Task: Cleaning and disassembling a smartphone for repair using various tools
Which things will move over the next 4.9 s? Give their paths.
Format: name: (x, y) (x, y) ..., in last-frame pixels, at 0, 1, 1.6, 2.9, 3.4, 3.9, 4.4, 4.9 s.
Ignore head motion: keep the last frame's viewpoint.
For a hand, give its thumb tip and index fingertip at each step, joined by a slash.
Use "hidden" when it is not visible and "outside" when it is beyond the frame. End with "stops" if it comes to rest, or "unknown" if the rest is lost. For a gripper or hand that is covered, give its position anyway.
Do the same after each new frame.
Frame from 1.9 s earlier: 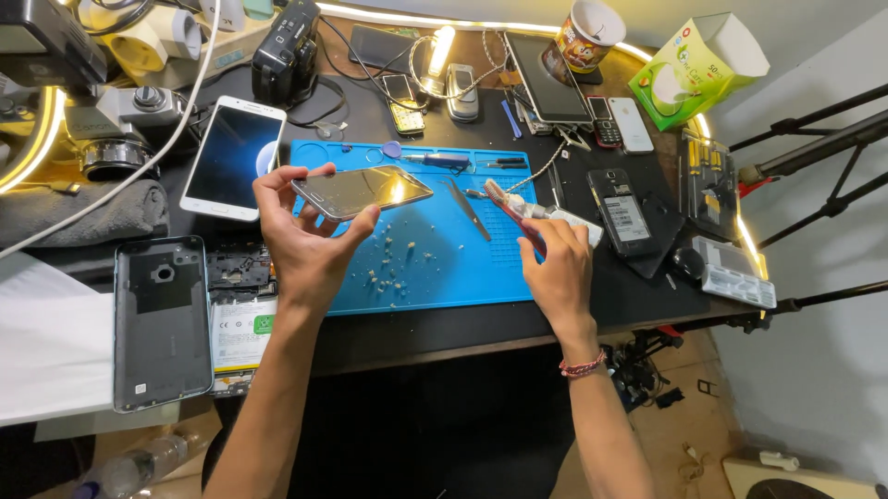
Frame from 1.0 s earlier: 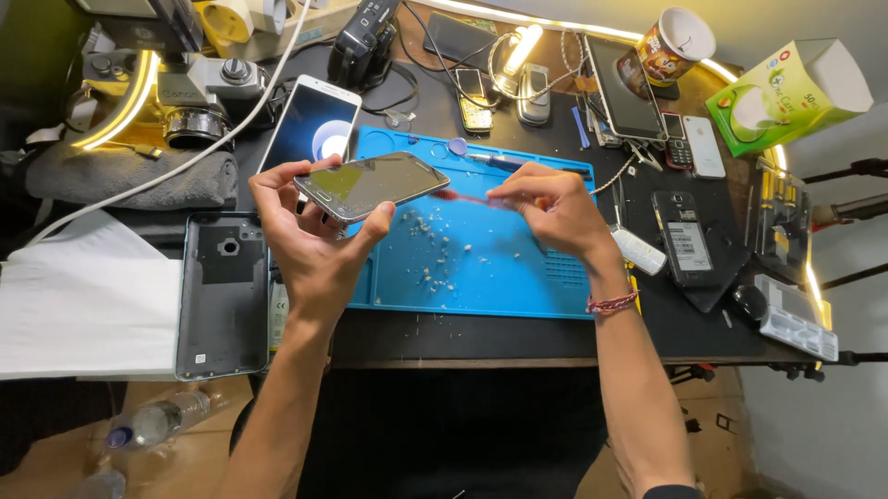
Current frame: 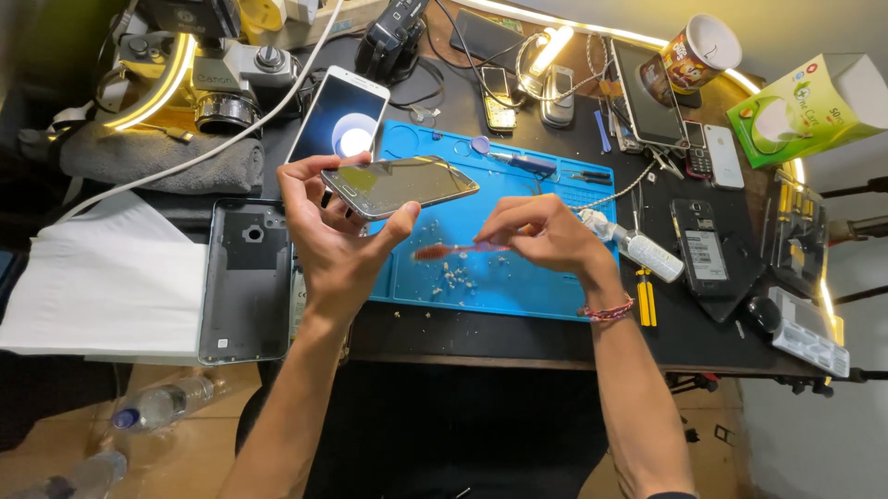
black Samsung smartphone: (400, 186) (383, 195) (349, 200) (415, 221) (450, 221) (456, 220) (452, 219) (441, 213)
red toothbrush: (475, 248) (477, 178) (477, 216) (555, 252) (574, 282) (589, 268) (591, 251) (585, 245)
left hand: (417, 207)/(335, 161) (415, 217)/(324, 178) (375, 220)/(281, 189) (437, 244)/(350, 199) (464, 245)/(387, 201) (467, 243)/(395, 199) (468, 243)/(391, 198) (454, 235)/(387, 195)
right hand: (488, 234)/(477, 241) (482, 186)/(475, 179) (483, 225)/(475, 215) (558, 263)/(555, 255) (578, 288)/(574, 279) (595, 275)/(595, 264) (596, 260)/(595, 251) (590, 259)/(588, 249)

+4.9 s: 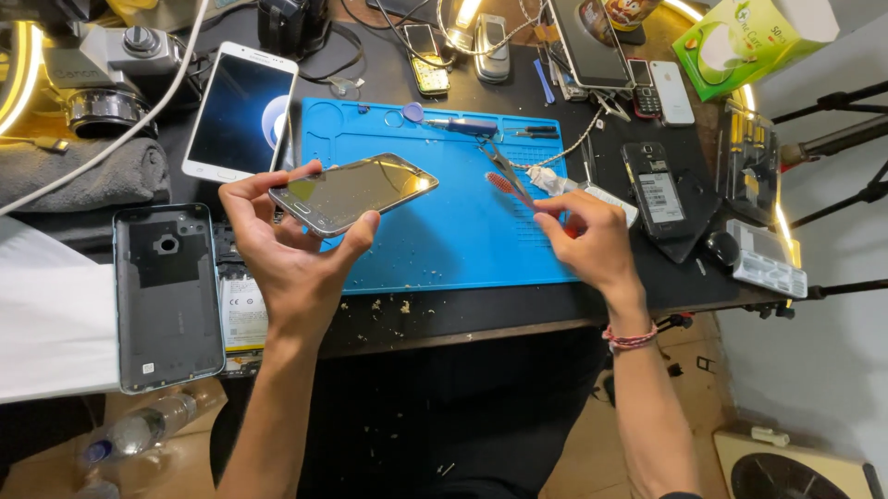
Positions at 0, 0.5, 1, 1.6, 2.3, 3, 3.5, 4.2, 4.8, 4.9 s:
black Samsung smartphone: (354, 193) (324, 190) (298, 201) (276, 202) (257, 208) (266, 227) (218, 271) (244, 265) (306, 251) (316, 249)
red toothbrush: (531, 205) (497, 191) (462, 187) (448, 177) (437, 165) (411, 289) (397, 324) (443, 261) (475, 303) (495, 266)
left hand: (372, 215)/(288, 181) (342, 216)/(249, 182) (320, 226)/(226, 193) (301, 226)/(205, 194) (287, 235)/(184, 202) (290, 252)/(199, 216) (247, 295)/(133, 267) (273, 292)/(163, 256) (333, 279)/(227, 241) (342, 275)/(245, 237)
right hand: (538, 219)/(535, 209) (507, 203)/(502, 196) (474, 199)/(465, 188) (457, 184)/(448, 175) (448, 169)/(438, 165) (421, 294)/(407, 289) (407, 329)/(391, 325) (445, 278)/(434, 270) (489, 310)/(473, 304) (502, 274)/(493, 267)

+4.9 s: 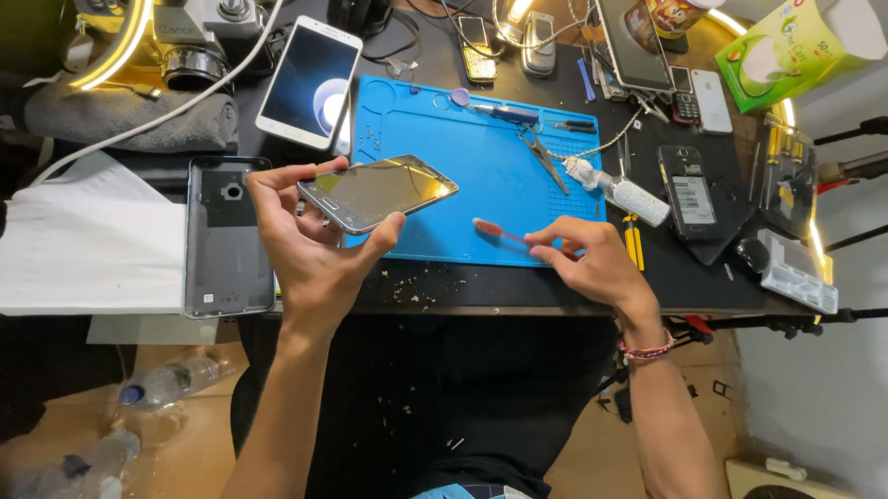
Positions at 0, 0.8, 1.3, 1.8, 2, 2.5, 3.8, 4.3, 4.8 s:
black Samsung smartphone: (377, 193) (373, 223) (279, 277) (264, 272) (278, 263) (346, 254) (427, 231) (376, 246) (332, 267)
red toothbrush: (527, 243) (519, 266) (465, 308) (439, 322) (434, 325) (486, 329) (532, 298) (508, 285) (493, 301)
left hand: (398, 218)/(317, 175) (394, 250)/(314, 203) (308, 302)/(198, 267) (296, 299)/(184, 264) (306, 291)/(201, 251) (367, 280)/(284, 236) (444, 258)/(372, 204) (393, 272)/(318, 226) (355, 291)/(267, 247)
right hand: (534, 250)/(525, 243) (522, 276)/(514, 271) (470, 320)/(458, 310) (444, 334)/(429, 323) (439, 336)/(424, 325) (491, 338)/(480, 330) (536, 300)/(530, 293) (509, 294)/(504, 289) (497, 310)/(490, 300)

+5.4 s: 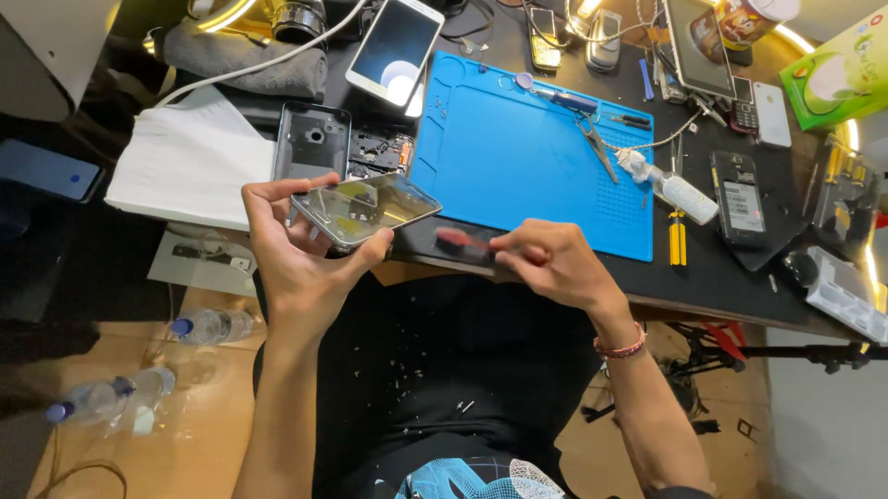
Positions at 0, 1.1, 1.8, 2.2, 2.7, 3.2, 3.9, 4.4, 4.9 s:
black Samsung smartphone: (366, 208) (506, 144) (538, 159) (536, 159) (514, 136) (498, 98) (462, 92) (447, 103) (442, 105)
red toothbrush: (497, 248) (611, 215) (634, 206) (659, 216) stops
crumpled white tissue wad: (633, 164) (633, 164) (633, 164) (631, 160) (563, 130) (558, 174) (524, 108) (493, 93) (540, 186)
left hand: (388, 235)/(309, 190) (541, 176)/(470, 144) (591, 200)/(595, 154) (550, 193)/(542, 119) (525, 169)/(493, 91) (517, 139)/(468, 59) (479, 132)/(425, 51) (466, 147)/(405, 62) (465, 147)/(403, 67)
right hand: (498, 255)/(490, 246) (626, 221)/(613, 215) (648, 206)/(641, 201) (638, 160)/(641, 145) (572, 127)/(563, 125) (583, 172)/(565, 168) (532, 111)/(527, 106) (499, 92)/(485, 89) (552, 182)/(544, 179)

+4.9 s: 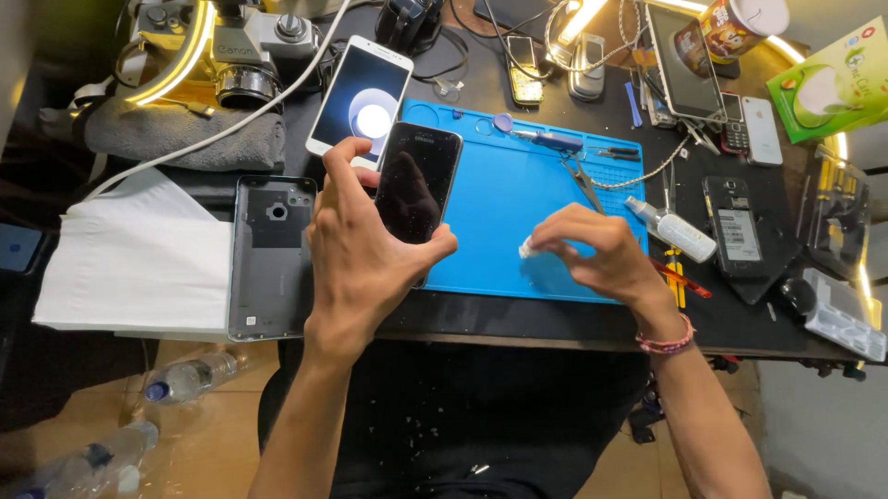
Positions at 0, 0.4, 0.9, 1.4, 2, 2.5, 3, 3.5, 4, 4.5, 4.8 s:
black Samsung smartphone: (415, 187) (434, 192) (474, 198) (504, 215) (519, 211) (512, 213) (512, 213) (521, 211) (526, 198) (561, 157) (549, 171)
crumpled white tissue wad: (529, 248) (489, 287) (495, 235) (572, 242) (627, 329) (604, 232) (632, 226) (633, 225) (633, 225) (633, 225) hidden
left hand: (444, 232)/(367, 151) (458, 236)/(385, 157) (498, 242)/(434, 159) (529, 250)/(478, 173) (541, 229)/(499, 150) (498, 217)/(492, 172) (493, 267)/(503, 198) (504, 225)/(492, 187) (510, 183)/(486, 137) (519, 117)/(515, 104) (523, 116)/(579, 114)
right hand: (541, 246)/(534, 247) (516, 276)/(490, 300) (520, 238)/(496, 238) (579, 247)/(564, 248) (623, 319)/(615, 329) (595, 241)/(589, 218) (614, 236)/(610, 228) (519, 240)/(537, 195) (529, 230)/(551, 170) (588, 181)/(585, 142) (563, 198)/(586, 133)

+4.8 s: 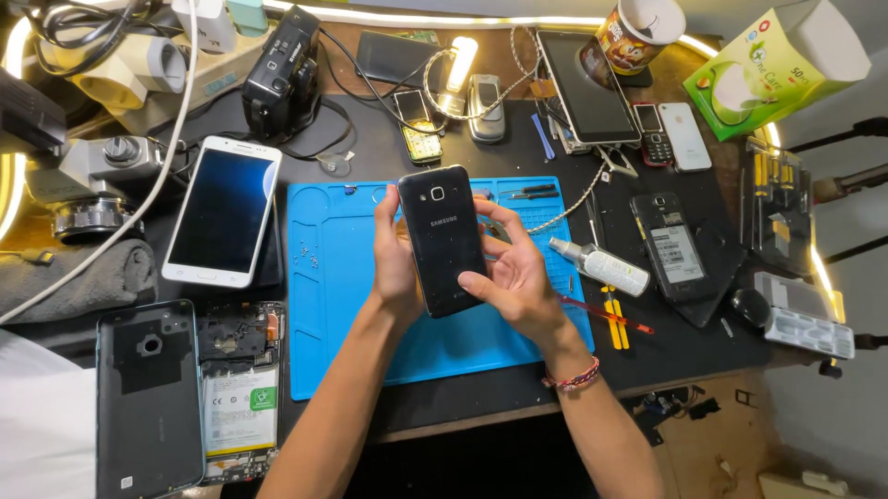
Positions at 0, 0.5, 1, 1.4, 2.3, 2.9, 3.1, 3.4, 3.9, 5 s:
black Samsung smartphone: (445, 240) (431, 242) (423, 240) (414, 239) (412, 237) (415, 239) (419, 238) (416, 236) (405, 238) (403, 239)
left hand: (398, 194)/(459, 180) (375, 189)/(425, 158) (366, 192)/(410, 158) (354, 193)/(398, 160) (379, 198)/(377, 160) (400, 202)/(393, 157) (410, 206)/(399, 160) (409, 207)/(402, 161) (398, 204)/(377, 164) (392, 201)/(371, 162)
right hand: (455, 277)/(470, 200) (444, 285)/(464, 224) (414, 332)/(434, 250) (444, 350)/(428, 275) (436, 311)/(428, 275) (435, 314)/(432, 286) (433, 315)/(431, 289) (425, 312)/(423, 285) (432, 304)/(428, 283) (437, 302)/(438, 288)

